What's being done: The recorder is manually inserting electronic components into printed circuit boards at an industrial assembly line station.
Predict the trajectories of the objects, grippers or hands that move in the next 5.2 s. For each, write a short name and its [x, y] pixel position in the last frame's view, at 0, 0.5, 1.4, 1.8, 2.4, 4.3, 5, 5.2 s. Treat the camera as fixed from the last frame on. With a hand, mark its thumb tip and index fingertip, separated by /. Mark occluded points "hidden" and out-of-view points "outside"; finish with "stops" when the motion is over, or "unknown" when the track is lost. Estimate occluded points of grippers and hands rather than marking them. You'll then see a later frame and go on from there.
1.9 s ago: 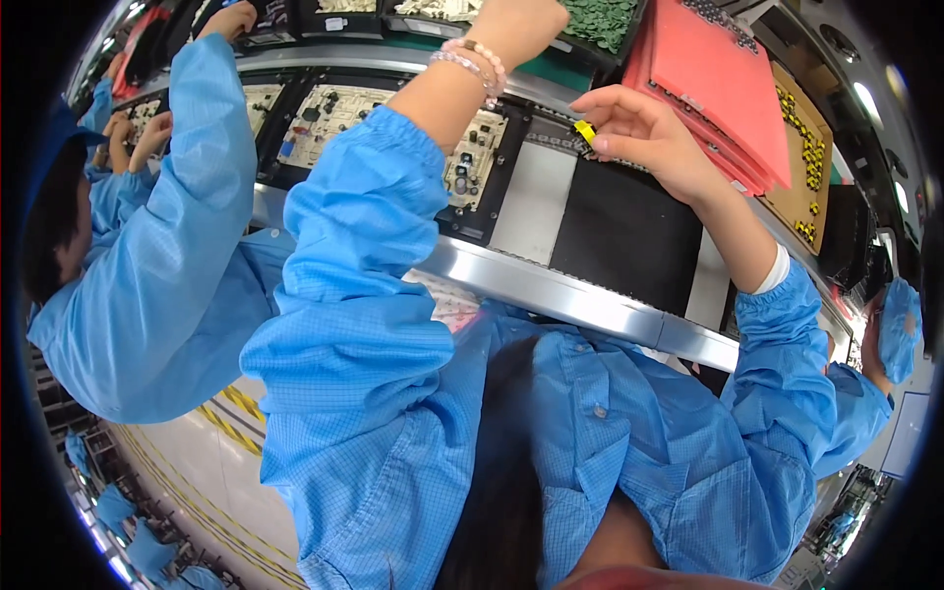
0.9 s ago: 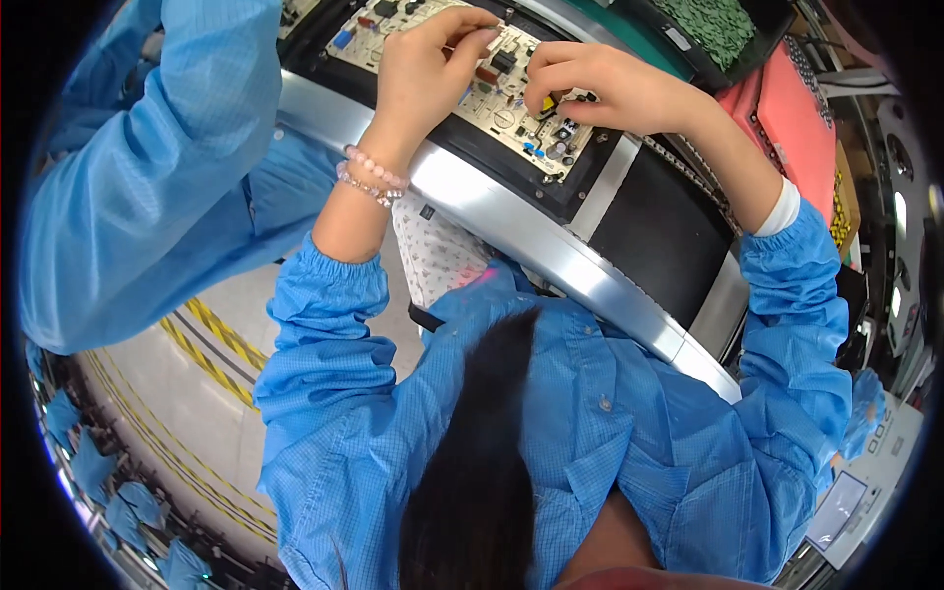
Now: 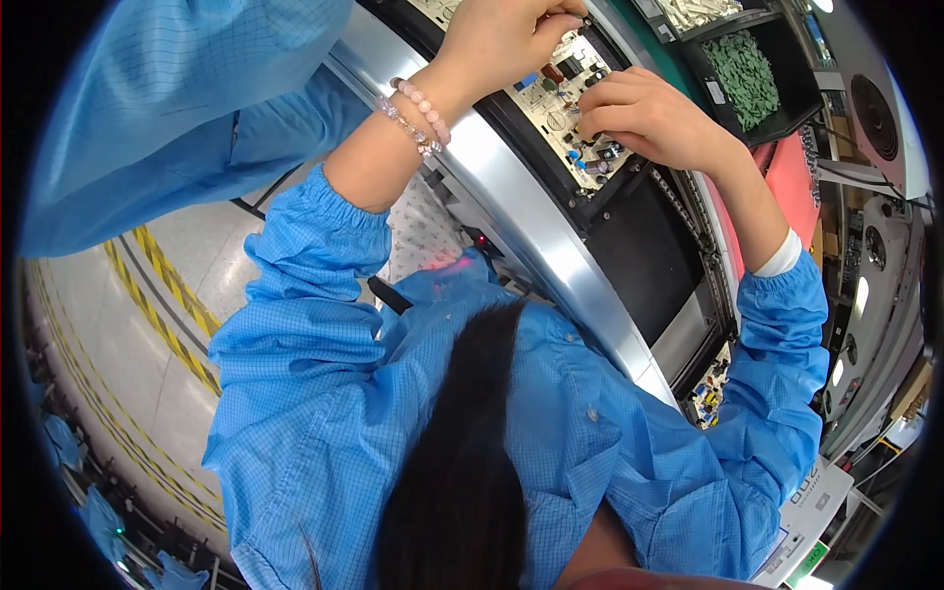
small gray block component: hidden hidden hidden hidden hidden hidden [820, 262] [779, 346]
right hand: [614, 134]/[593, 132] [641, 136]/[607, 121] [777, 247]/[781, 220] [712, 62]/[704, 12] [790, 149]/[787, 105] [804, 143]/[801, 146] [817, 277]/[820, 252] [776, 358]/[786, 335]

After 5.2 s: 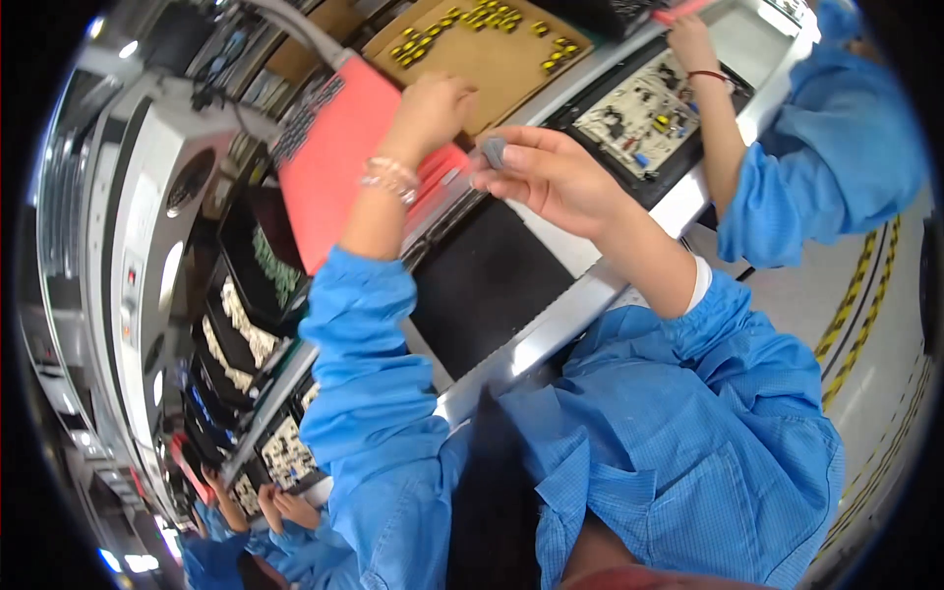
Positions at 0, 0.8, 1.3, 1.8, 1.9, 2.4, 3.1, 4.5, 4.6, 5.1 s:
yellow and black transformer: hidden hidden [273, 328] [368, 496] [377, 491] [381, 489] [371, 493] [342, 472] [341, 470] [332, 454]
small gray block component: [493, 150] [589, 209] [404, 307] hidden hidden hidden hidden hidden hidden hidden
left hand: [469, 99]/[470, 90] [550, 61]/[536, 63] [286, 338]/[265, 306] [369, 491]/[357, 481] [378, 497]/[367, 488] [378, 494]/[372, 483] [365, 502]/[361, 485] [346, 483]/[331, 465] [346, 480]/[329, 462] [338, 463]/[320, 446]
right hand: [508, 150]/[477, 139] [596, 223]/[568, 191] [413, 301]/[391, 293] [328, 385]/[322, 383] [333, 391]/[331, 389] [328, 402]/[330, 401] [329, 408]/[325, 400] [322, 348]/[322, 337] [327, 336]/[329, 324] [322, 351]/[328, 339]

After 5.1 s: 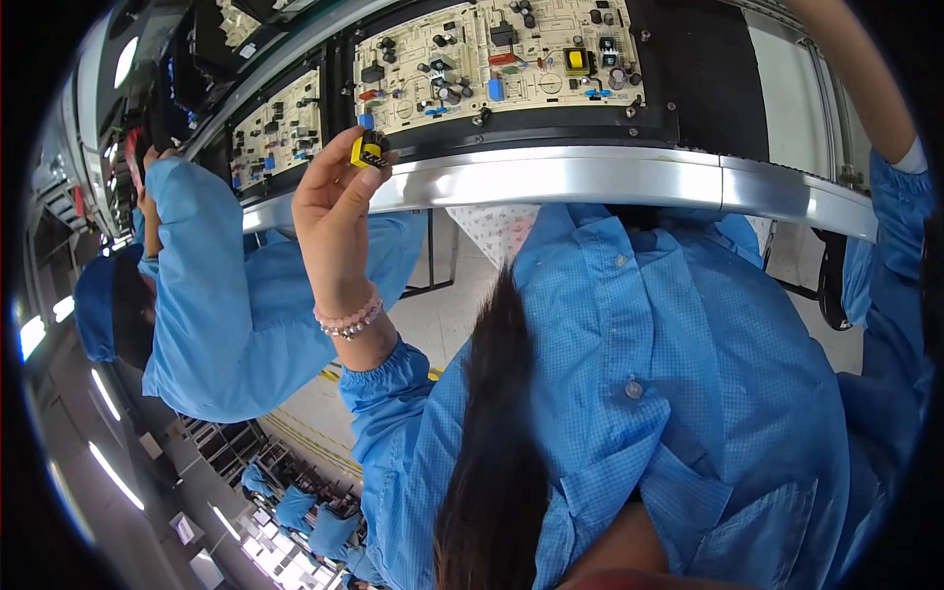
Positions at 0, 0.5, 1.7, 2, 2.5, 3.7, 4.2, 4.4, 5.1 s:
yellow and black transformer: [369, 150] [399, 84] [422, 83] [430, 79] [443, 85] [438, 78] [453, 81] [462, 76] [485, 72]
left hand: [373, 171]/[355, 129] [402, 93]/[395, 69] [424, 84]/[423, 57] [430, 85]/[434, 71] [439, 91]/[442, 67] [430, 89]/[431, 68] [445, 91]/[446, 71] [456, 82]/[461, 62] [383, 41]/[380, 31]

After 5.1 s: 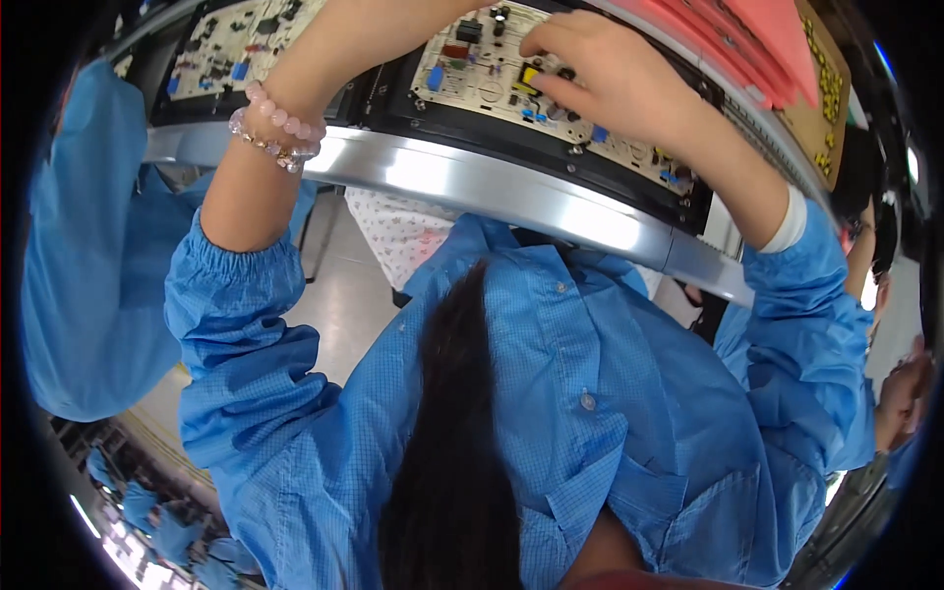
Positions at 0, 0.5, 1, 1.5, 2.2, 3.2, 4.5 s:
yellow and black transformer: [529, 78] [576, 68] [553, 81] stops
left hand: outside outside outside outside outside [206, 105]/[207, 89] [241, 16]/[236, 16]
right hand: [546, 80]/[538, 56] [603, 76]/[589, 53] [595, 70]/[574, 34] outside outside outside outside

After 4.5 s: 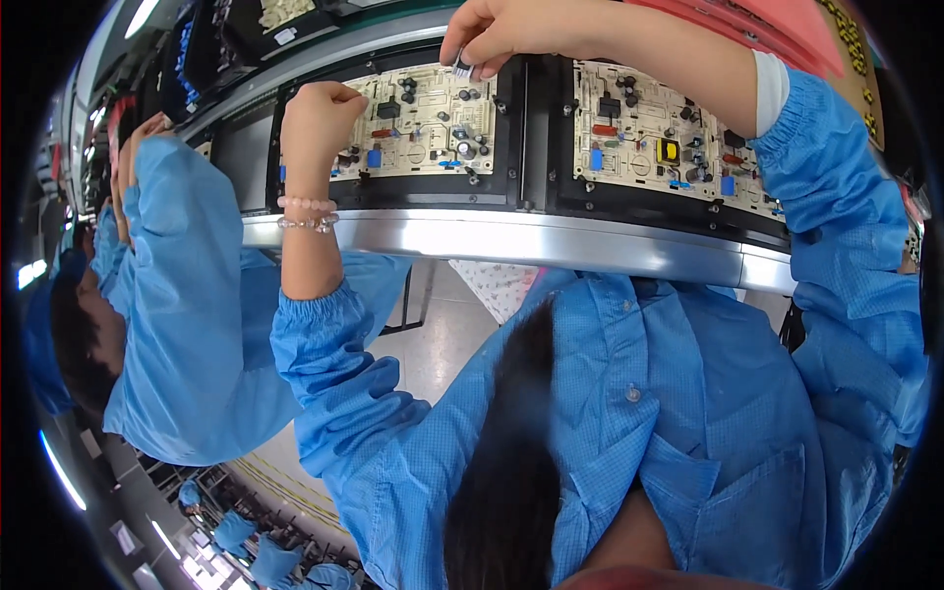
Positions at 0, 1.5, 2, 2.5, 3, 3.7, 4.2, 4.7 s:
small green disc component: hidden hidden hidden hidden hidden hidden [344, 4] [319, 123]
left hand: [363, 102]/[355, 101] [370, 104]/[362, 102] [360, 63]/[347, 66] outside outside outside [324, 12]/outside [306, 134]/[308, 118]
right hand: [469, 60]/[453, 60] [467, 64]/[459, 60] [457, 102]/[457, 108] [440, 111]/[427, 105] [432, 118]/[414, 109] [438, 113]/[426, 107] [427, 125]/[417, 119] [454, 118]/[456, 115]

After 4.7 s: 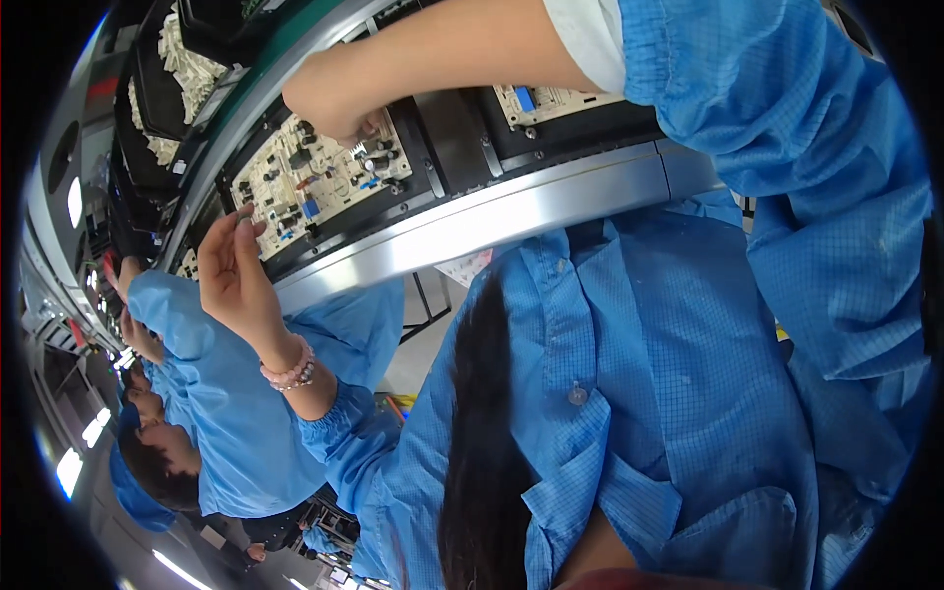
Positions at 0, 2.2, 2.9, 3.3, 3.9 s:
left hand: [239, 228]/[233, 213] [310, 182]/[305, 177] [303, 197]/[299, 190] [307, 195]/[309, 187] [193, 108]/[194, 108]

